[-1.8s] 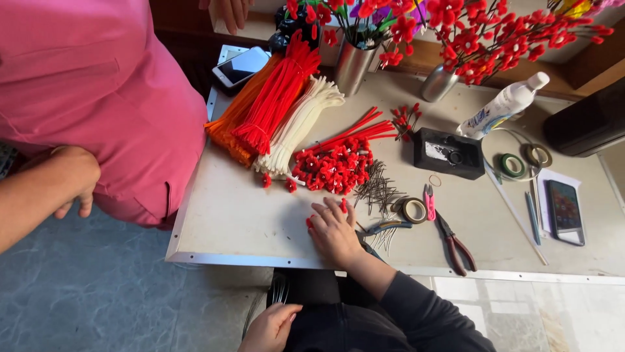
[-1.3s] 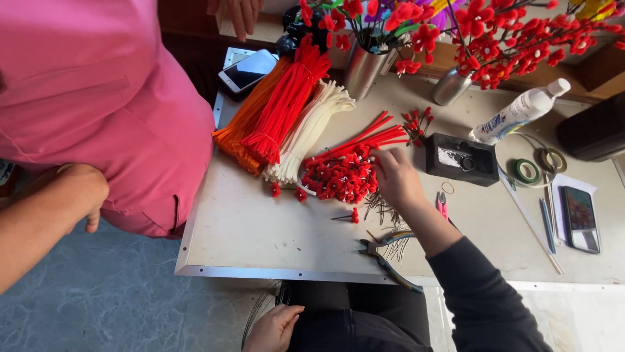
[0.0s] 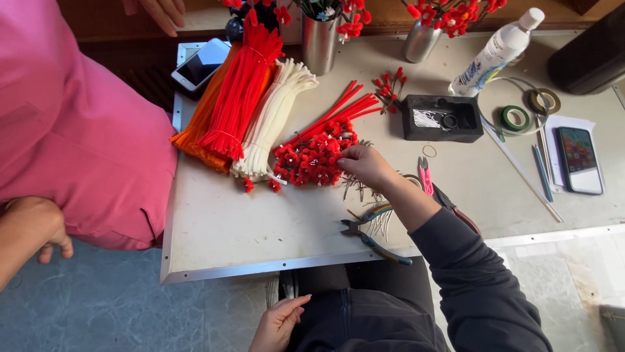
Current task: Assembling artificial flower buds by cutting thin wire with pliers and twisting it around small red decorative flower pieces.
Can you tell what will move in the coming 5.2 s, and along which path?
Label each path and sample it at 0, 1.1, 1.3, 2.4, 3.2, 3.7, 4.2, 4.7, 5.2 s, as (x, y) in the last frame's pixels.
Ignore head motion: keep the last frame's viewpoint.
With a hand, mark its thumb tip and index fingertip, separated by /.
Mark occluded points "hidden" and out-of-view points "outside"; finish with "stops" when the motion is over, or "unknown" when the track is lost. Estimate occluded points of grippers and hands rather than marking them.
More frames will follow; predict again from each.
blue-handled wire cutters: (369, 233) (369, 233) (369, 233) (402, 221) (410, 248) (380, 262) (380, 262) (387, 251) (389, 242)
coil of thin silver wire: (283, 291) (320, 285) (313, 294) (278, 262) (287, 260) (300, 251) (306, 245) (315, 239) (319, 229)
left hand: (301, 308)/(310, 296) (331, 317)/(330, 307) (338, 322)/(347, 315) (339, 261)/(343, 248) (339, 246)/(345, 233) (355, 256)/(364, 250) (359, 255)/(356, 267) (366, 252)/(367, 259) (372, 243)/(375, 237)
right hand: (340, 162)/(338, 166) (325, 302)/(327, 300) (336, 280)/(339, 281) (404, 235)/(412, 227) (407, 272)/(404, 274) (385, 275)/(401, 289) (378, 279)/(402, 282) (393, 259)/(400, 278) (396, 243)/(406, 271)

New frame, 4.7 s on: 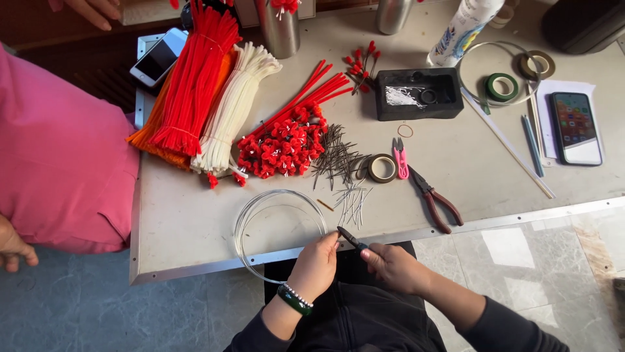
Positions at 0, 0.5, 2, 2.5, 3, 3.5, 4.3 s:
blue-handled wire cutters: (355, 242) (359, 233) (348, 226) (360, 205) (344, 233) (333, 240) (309, 229)
coil of thin silver wire: (280, 235) (285, 225) (284, 225) (291, 225) (288, 226) (253, 234) (230, 240)
left hand: (334, 245)/(335, 253) (339, 235)/(345, 228) (321, 258)/(321, 253) (322, 264)/(326, 251) (327, 259)/(326, 253) (281, 256)/(283, 244) (168, 278)/(173, 250)
right hand: (362, 251)/(371, 270) (366, 234)/(379, 262) (361, 236)/(366, 253) (372, 214)/(376, 235) (357, 245)/(359, 264) (344, 255)/(355, 241) (313, 249)/(326, 224)

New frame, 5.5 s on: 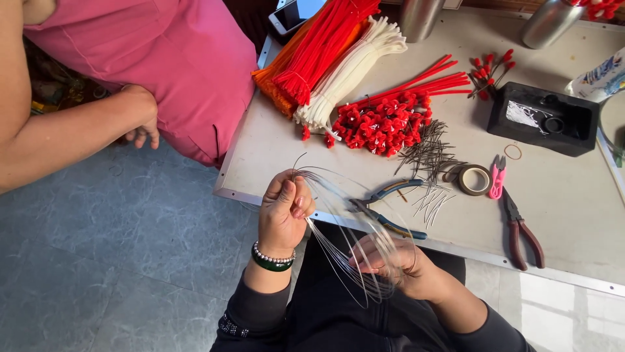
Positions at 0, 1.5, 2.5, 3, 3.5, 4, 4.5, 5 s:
blue-handled wire cutters: (383, 208) (383, 208) (383, 208) (377, 204) (466, 216) (477, 262) (461, 246) (445, 239)
coil of thin silver wire: (350, 240) (265, 251) (299, 232) (292, 227) (298, 224) hidden hidden hidden
left hand: (291, 184)/(299, 177) (213, 215)/(220, 213) (327, 232)/(343, 231) (308, 238)/(327, 219) (357, 229)/(368, 208) (414, 223)/(425, 210) (411, 222)/(421, 211) (416, 229)/(428, 212)
right hand: (375, 270)/(362, 272) (486, 289)/(475, 280) (418, 224)/(422, 215) (369, 221)/(386, 223) (477, 242)/(456, 235) (485, 272)/(457, 269) (478, 251)/(454, 272) (452, 254)/(439, 273)

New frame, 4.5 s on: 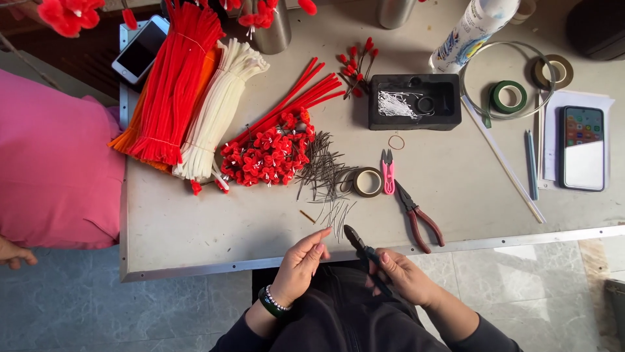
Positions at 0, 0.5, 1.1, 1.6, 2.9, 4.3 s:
blue-handled wire cutters: (367, 256) (354, 253) (350, 251) (347, 242) (348, 243) (342, 249)
right hand: (383, 254)/(372, 275) (364, 263)/(361, 280) (358, 263)/(363, 273) (353, 247)/(364, 271) (356, 247)/(345, 259) (348, 258)/(362, 276)

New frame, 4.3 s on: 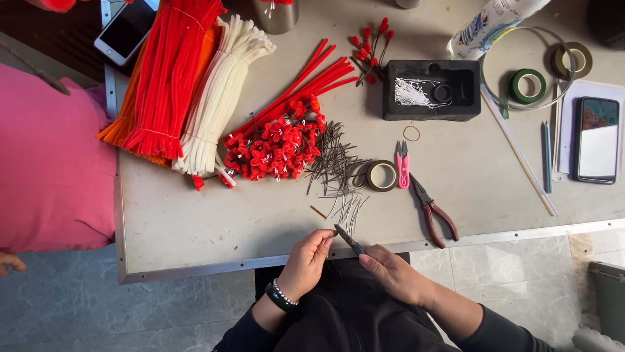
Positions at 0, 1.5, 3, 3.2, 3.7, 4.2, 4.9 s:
blue-handled wire cutters: (354, 245) (359, 245) (366, 231) (364, 245) (360, 250) (365, 241) (369, 225)
left hand: (329, 241)/(336, 236) (336, 247)/(343, 232) (328, 249)/(339, 245) (333, 247)/(346, 238) (335, 244)/(339, 246) (332, 243)/(342, 233) (326, 252)/(337, 249)
right hand: (361, 256)/(375, 273) (363, 253)/(369, 274) (374, 242)/(372, 258) (370, 256)/(386, 272) (356, 265)/(361, 271) (360, 256)/(379, 268) (374, 239)/(373, 255)

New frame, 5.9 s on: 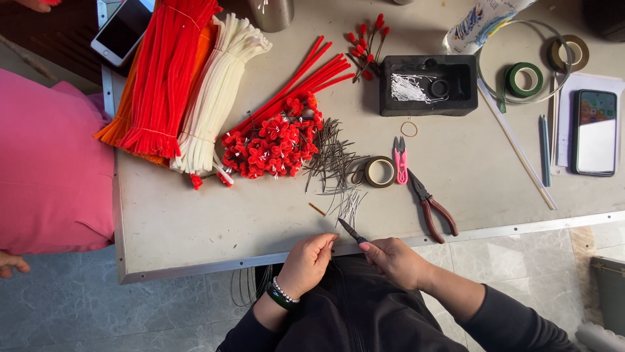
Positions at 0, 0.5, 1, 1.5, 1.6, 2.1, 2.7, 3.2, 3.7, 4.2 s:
blue-handled wire cutters: (357, 238) (362, 230) (349, 244) (354, 239) (354, 241) (356, 243) (367, 228) (379, 228) (387, 238) (371, 242)
coil of thin silver wire: (249, 286) (251, 286) (250, 287) (250, 287) (249, 287) (250, 287) (242, 292) outside (239, 298) (249, 278)
left hand: (330, 243)/(338, 238) (325, 242)/(334, 239) (323, 239)/(332, 237) (321, 240)/(330, 232) (322, 240)/(331, 232) (323, 242)/(331, 234) (308, 258)/(316, 250) (229, 302)/(232, 279) (328, 262)/(341, 250) (327, 230)/(337, 216)
right hand: (362, 244)/(376, 267) (364, 240)/(385, 256) (353, 250)/(360, 266) (359, 249)/(364, 258) (357, 247)/(364, 260) (352, 253)/(368, 266) (367, 235)/(364, 247) (388, 229)/(384, 245) (388, 226)/(391, 248) (377, 263)/(374, 264)

